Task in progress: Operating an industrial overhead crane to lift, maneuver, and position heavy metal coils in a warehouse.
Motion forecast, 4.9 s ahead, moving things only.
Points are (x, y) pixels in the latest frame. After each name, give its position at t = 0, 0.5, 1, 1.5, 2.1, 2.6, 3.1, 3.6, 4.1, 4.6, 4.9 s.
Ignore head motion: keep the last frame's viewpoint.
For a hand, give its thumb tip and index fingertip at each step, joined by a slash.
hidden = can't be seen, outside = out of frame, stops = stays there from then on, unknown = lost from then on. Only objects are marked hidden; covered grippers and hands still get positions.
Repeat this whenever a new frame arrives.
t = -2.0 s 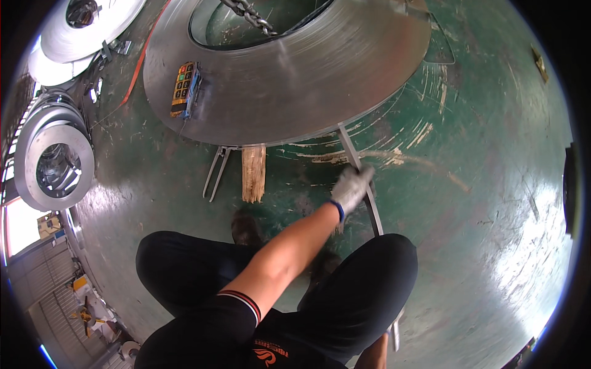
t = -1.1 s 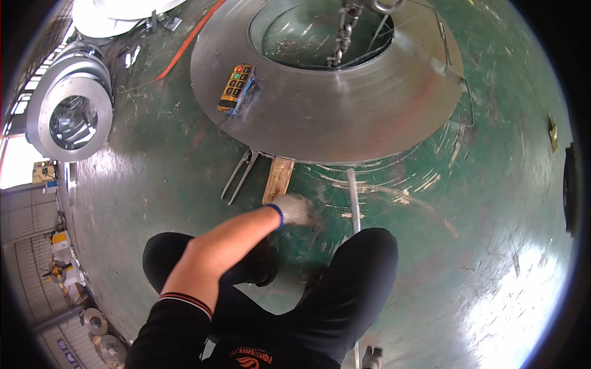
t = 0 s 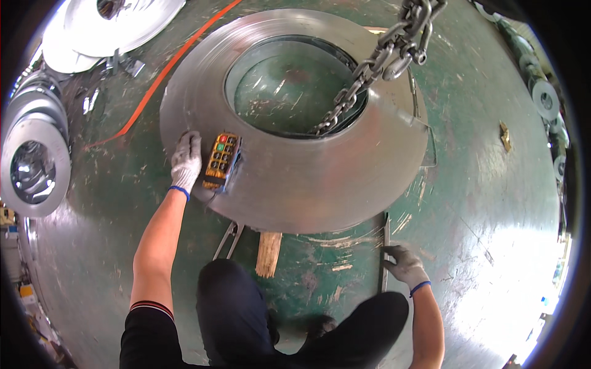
steel lifting chain: (369, 74) (369, 74) (369, 74) (334, 110) (334, 119) (340, 124) (332, 123) (321, 212) (314, 215) (316, 230) (327, 244)
left hand: (196, 142)/(193, 136) (206, 147)/(200, 135) (198, 151)/(195, 137) (191, 145)/(192, 135) (185, 141)/(187, 135) (184, 143)/(186, 136) (186, 145)/(187, 135) (195, 148)/(193, 133) (201, 148)/(197, 130) (201, 147)/(195, 130) (202, 154)/(198, 142)
right hand: (380, 264)/(383, 248) (305, 242)/(314, 228) (297, 225)/(303, 215) (292, 225)/(296, 215) (279, 233)/(288, 219) (281, 235)/(289, 220) (291, 237)/(299, 223) (322, 265)/(328, 253) (303, 248)/(316, 236) (306, 281)/(322, 269) (330, 274)/(334, 265)

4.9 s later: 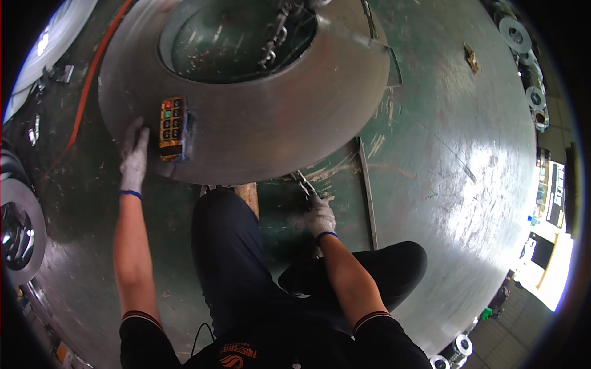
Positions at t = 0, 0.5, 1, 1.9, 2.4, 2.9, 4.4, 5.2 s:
yellow crane remote control: (173, 128) (173, 128) (173, 128) (173, 128) (173, 128) (173, 128) (173, 128) (198, 125)
steel lifting chain: (306, 186) (305, 192) (299, 195) (408, 203) (432, 197) (375, 68) (309, 86) (371, 102)
crane hook with yellow block: hidden hidden hidden hidden hidden outside (452, 65) hidden
left hand: (153, 128)/(145, 118) (175, 183)/(157, 177) (195, 128)/(179, 107) (191, 134)/(174, 107) (288, 80)/(263, 36) (320, 85)/(308, 68) (302, 110)/(299, 91) (207, 122)/(185, 114)
right hand: (315, 211)/(317, 200) (332, 212)/(322, 207) (311, 215)/(308, 208) (407, 215)/(400, 204) (414, 199)/(414, 188) (405, 195)/(405, 185) (314, 106)/(320, 91) (361, 118)/(358, 105)

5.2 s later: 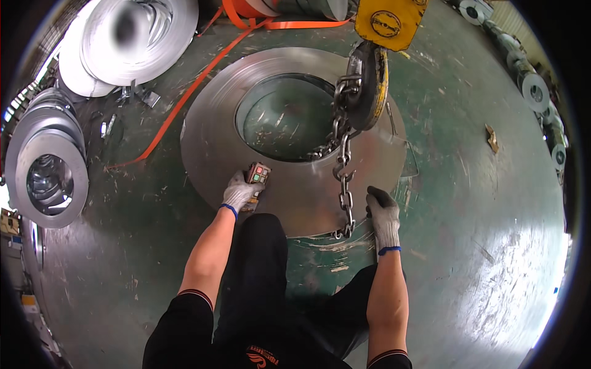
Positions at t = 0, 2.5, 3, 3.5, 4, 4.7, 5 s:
yellow crane remote control: (254, 184) (125, 339) (55, 341) hidden hidden hidden hidden
long-handled metal shears: hidden (214, 324) (110, 339) (56, 344) hidden hidden hidden
left hand: (260, 185)/(245, 175) (118, 322)/(135, 329) (45, 305)/(67, 325) unknown
right hand: (369, 196)/(369, 188) (213, 335)/(219, 341) outside unknown

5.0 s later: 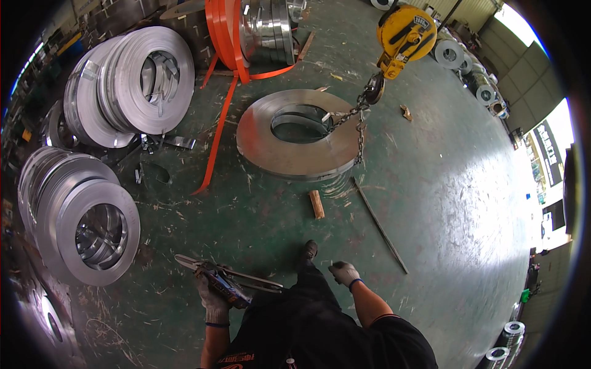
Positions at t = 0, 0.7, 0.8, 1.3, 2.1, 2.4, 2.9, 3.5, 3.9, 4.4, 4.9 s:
yellow crane remote control: (224, 286) (283, 235) (288, 231) (301, 209) (261, 220) (255, 234) (252, 233) (254, 230) (257, 229) (256, 227) (250, 229)
long-handled metal shears: (226, 273) (284, 220) (288, 218) (298, 196) (263, 208) (259, 226) (257, 225) (260, 223) (263, 222) (262, 220) (257, 222)
left hand: (200, 276)/(211, 264) (259, 216)/(268, 212) (266, 213)/(274, 209) (279, 173)/(290, 177) (238, 200)/(247, 199) (231, 216)/(241, 214) (230, 215)/(237, 213) (232, 213)/(240, 212) (236, 211)/(243, 210) (235, 209)/(241, 208) (230, 212)/(236, 210)
right hand: (329, 268)/(332, 268) (353, 243)/(351, 245) (354, 240)/(352, 242) (345, 211)/(344, 217) (331, 219)/(331, 221) (333, 235)/(334, 237) (328, 227)/(328, 229) (330, 229)/(331, 231) (331, 230)/(331, 232) (331, 229)/(331, 232) (329, 226)/(330, 228)

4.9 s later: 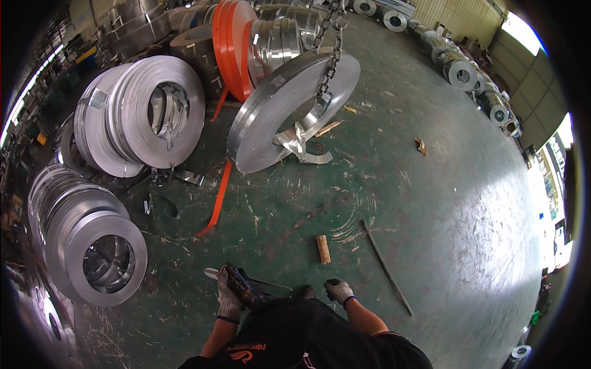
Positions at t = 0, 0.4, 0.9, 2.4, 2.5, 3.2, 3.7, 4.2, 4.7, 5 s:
yellow crane remote control: (242, 287) (235, 285) (225, 293) (308, 296) (305, 296) (292, 324) (304, 260) (275, 174) (276, 166) (288, 167)
long-handled metal shears: (249, 280) (244, 278) (236, 287) (318, 287) (314, 287) (300, 309) (298, 248) (265, 160) (259, 156) (272, 157)
large steel strip coil: (294, 111) (294, 111) (383, 181) (455, 230) (442, 218) (389, 154) (347, 120) (322, 93) (316, 83) (323, 77)
left hand: (223, 271)/(230, 267) (215, 269)/(222, 266) (209, 273)/(218, 273) (297, 274)/(300, 270) (293, 273)/(296, 270) (269, 325)/(272, 316) (278, 253)/(278, 248) (257, 163)/(253, 160) (256, 157)/(254, 157) (272, 161)/(266, 159)
right hand: (325, 283)/(327, 284) (311, 219)/(327, 207) (338, 217)/(357, 216) (401, 246)/(405, 246) (391, 237)/(394, 234) (316, 185)/(310, 172) (272, 149)/(267, 143) (301, 139)/(296, 133) (282, 124)/(283, 129) (289, 135)/(292, 139)

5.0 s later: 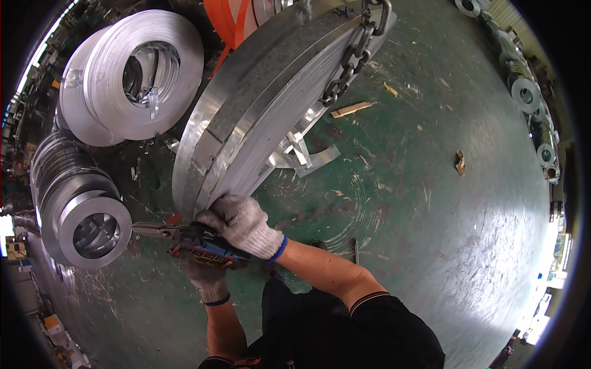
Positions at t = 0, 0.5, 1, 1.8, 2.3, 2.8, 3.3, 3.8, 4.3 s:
yellow crane remote control: (209, 249) (222, 289) (235, 316) (269, 365) outside outside outside outside outside
long-handled metal shears: (189, 232) (216, 274) (231, 301) (271, 357) outside outside outside outside outside
large steel strip coil: (277, 111) (335, 213) (364, 350) (419, 288) (419, 288) (419, 288) (419, 288) hidden hidden
bent metal strip scrap: (317, 161) (317, 161) (317, 161) (355, 255) (385, 290) (394, 321) outside outside outside
left hand: (179, 252)/(187, 227) (188, 288)/(200, 268) (208, 314)/(211, 295) (251, 365)/(253, 355) outside/(243, 368) outside/(251, 363) (305, 368)/(312, 360) (416, 367)/(412, 366) outside
right hand: (202, 218)/(214, 216) (231, 278)/(233, 267) (257, 318)/(255, 308) (367, 254)/(379, 250) (394, 306)/(398, 299) (385, 356)/(391, 351) outside outside outside

